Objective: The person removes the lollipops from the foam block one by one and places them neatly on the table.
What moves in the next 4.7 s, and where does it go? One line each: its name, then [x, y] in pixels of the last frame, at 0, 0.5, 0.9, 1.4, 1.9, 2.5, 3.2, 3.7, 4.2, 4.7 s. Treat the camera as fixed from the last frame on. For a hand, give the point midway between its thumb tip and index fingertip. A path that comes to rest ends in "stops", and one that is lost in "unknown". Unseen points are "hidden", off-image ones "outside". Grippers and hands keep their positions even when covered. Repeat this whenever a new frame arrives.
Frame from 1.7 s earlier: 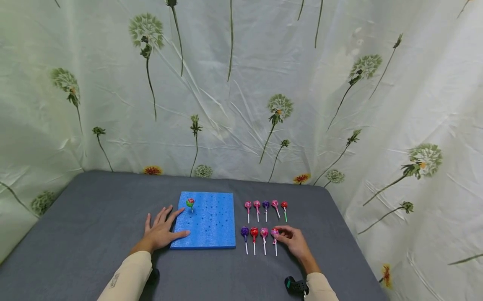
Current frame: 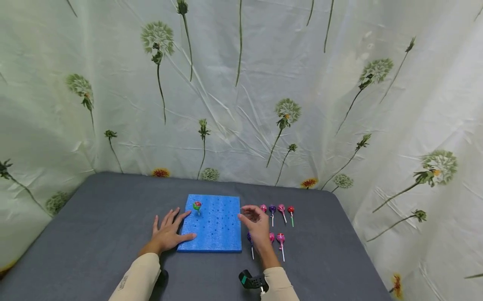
green lollipop: [197, 207] [197, 207] [197, 207] [198, 207] [200, 208] [199, 205] [223, 213] [249, 222] [272, 227] [290, 236]
right hand: [238, 213] [200, 208] [191, 205] [193, 207] [195, 208] [195, 204] [219, 212] [246, 221] [270, 226] [288, 233]

